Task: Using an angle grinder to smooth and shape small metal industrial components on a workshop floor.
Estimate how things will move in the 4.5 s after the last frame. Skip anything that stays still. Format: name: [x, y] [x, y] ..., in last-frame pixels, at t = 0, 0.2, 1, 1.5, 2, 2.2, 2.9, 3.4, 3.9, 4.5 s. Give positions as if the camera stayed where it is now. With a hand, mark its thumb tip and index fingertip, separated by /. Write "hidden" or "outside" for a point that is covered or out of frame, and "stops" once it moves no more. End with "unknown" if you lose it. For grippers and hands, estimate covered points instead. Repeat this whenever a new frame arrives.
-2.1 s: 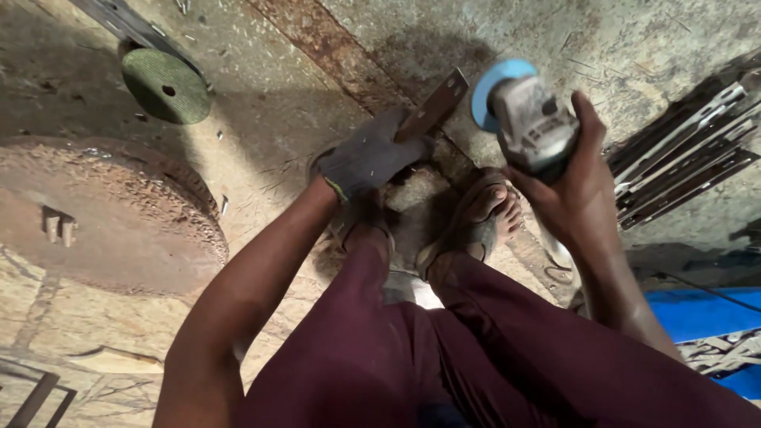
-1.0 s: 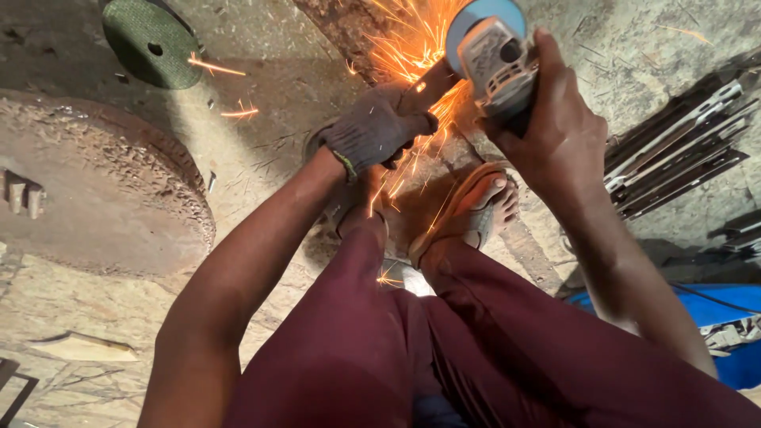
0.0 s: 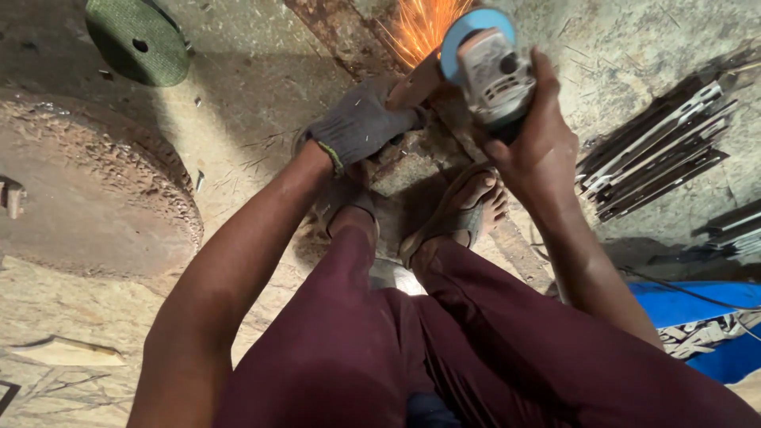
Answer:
angle grinder with blue disc: [497, 88] [505, 79] [507, 83] [510, 85] [522, 112] [462, 99] [442, 87] [470, 57] [507, 145] [528, 135]
rusty slotted metal bracket: [413, 89] [416, 89] [413, 88] [409, 87] [405, 94] [388, 112] [383, 107] [389, 93] [325, 72] [351, 52]
left hand: [423, 121]/[406, 98] [423, 117]/[407, 106] [420, 119]/[408, 105] [415, 119]/[405, 93] [372, 101]/[395, 114] [360, 97]/[378, 99] [355, 72]/[392, 96] [353, 77]/[388, 94] [355, 124]/[364, 120] [348, 83]/[325, 18]
right hand: [475, 128]/[547, 51] [474, 120]/[549, 49] [476, 125]/[555, 49] [479, 128]/[573, 59] [489, 156]/[563, 80] [452, 142]/[513, 53] [437, 141]/[479, 35] [451, 106]/[522, 13] [487, 173]/[537, 115] [511, 162]/[561, 109]

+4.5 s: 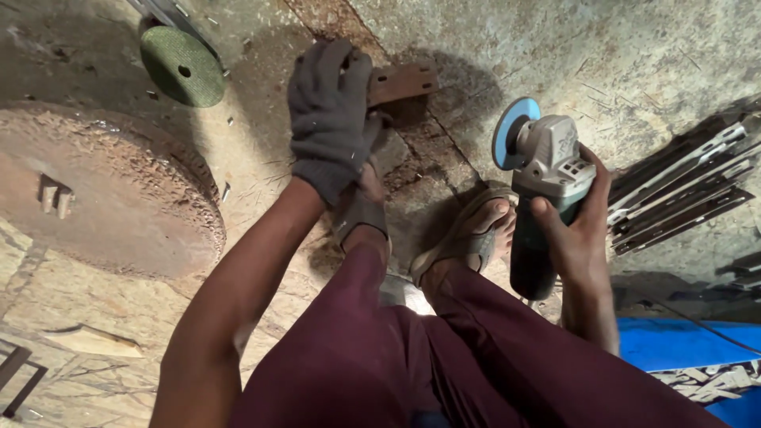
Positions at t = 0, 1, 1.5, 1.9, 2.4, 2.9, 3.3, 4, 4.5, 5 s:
angle grinder with blue disc: [551, 176] [547, 179] [531, 129] [505, 121] [503, 119] [500, 123] [508, 119] [505, 113] stops
rusty slotted metal bracket: [383, 87] [426, 122] [430, 122] [431, 118] [436, 120] [436, 124] [443, 124] [441, 120] [436, 120] [431, 111]
left hand: [378, 115]/[361, 57] [426, 146]/[411, 119] [412, 147]/[417, 130] [423, 128]/[416, 139] [428, 119]/[414, 146] [423, 120]/[426, 135] [426, 117]/[427, 138] [426, 116]/[424, 138] [419, 115]/[420, 143] [414, 111]/[413, 144]
right hand: [532, 203]/[586, 151] [523, 205]/[582, 155] [497, 169]/[574, 102] [479, 165]/[553, 89] [476, 161]/[555, 91] [474, 162]/[562, 92] [476, 163]/[563, 95] [478, 158]/[557, 87] stops

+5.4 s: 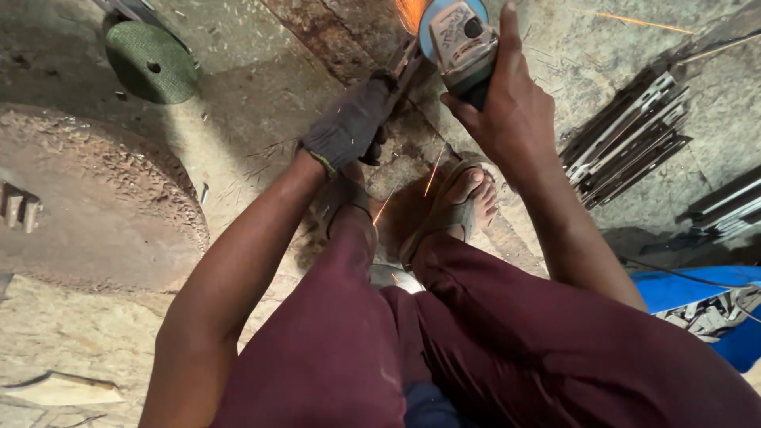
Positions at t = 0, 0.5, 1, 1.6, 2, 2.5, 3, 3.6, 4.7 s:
angle grinder with blue disc: [465, 50] [463, 49] [461, 43] [457, 52] [461, 47] [458, 51] [454, 55] [459, 50] [499, 96]
left hand: [381, 78]/[390, 108] [396, 90]/[394, 104] [389, 80]/[391, 113] [391, 75]/[394, 114] [385, 71]/[389, 109] [393, 79]/[387, 130] [391, 75]/[394, 107] [386, 73]/[391, 99] [392, 88]/[398, 99]
right hand: [448, 104]/[519, 12] [442, 101]/[508, 6] [442, 91]/[508, 16] [439, 98]/[502, 14] [442, 97]/[503, 16] [445, 98]/[500, 19] [443, 103]/[502, 17] [442, 102]/[503, 13] [488, 134]/[512, 89]

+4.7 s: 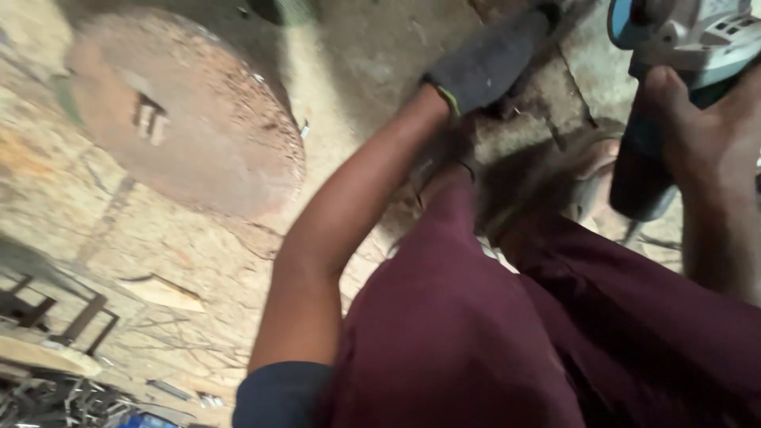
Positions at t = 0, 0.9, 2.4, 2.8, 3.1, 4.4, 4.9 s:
angle grinder with blue disc: [690, 50] outside [685, 40] [662, 40] stops
rusty slotted metal bracket: [556, 30] [589, 11] [542, 20] [552, 29] [554, 30] [555, 33] [558, 36]
left hand: [539, 28]/[536, 45] [575, 8]/[555, 49] [520, 22]/[514, 25] outside/[514, 43] outside/[513, 44] outside/[515, 46] [557, 8]/[515, 34]
right hand: [659, 99]/[709, 43] [634, 40]/outside [637, 100]/outside [618, 100]/outside [621, 93]/outside [613, 96]/outside [609, 100]/outside

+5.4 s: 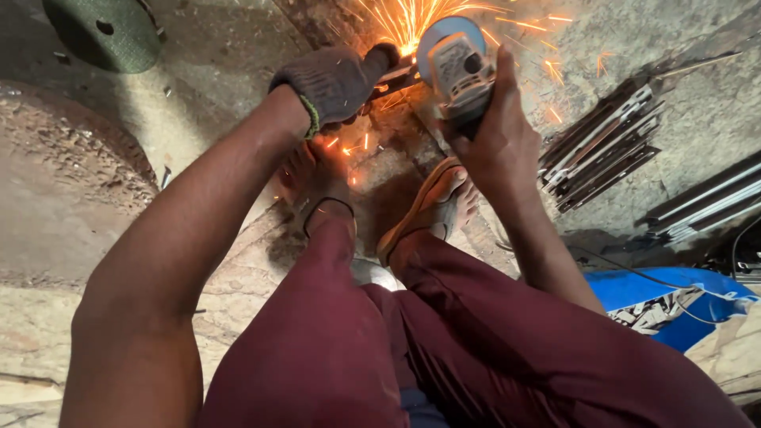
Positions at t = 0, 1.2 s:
angle grinder with blue disc: [463, 83] [472, 106]
right hand: [435, 128]/[510, 48] [447, 143]/[525, 76]

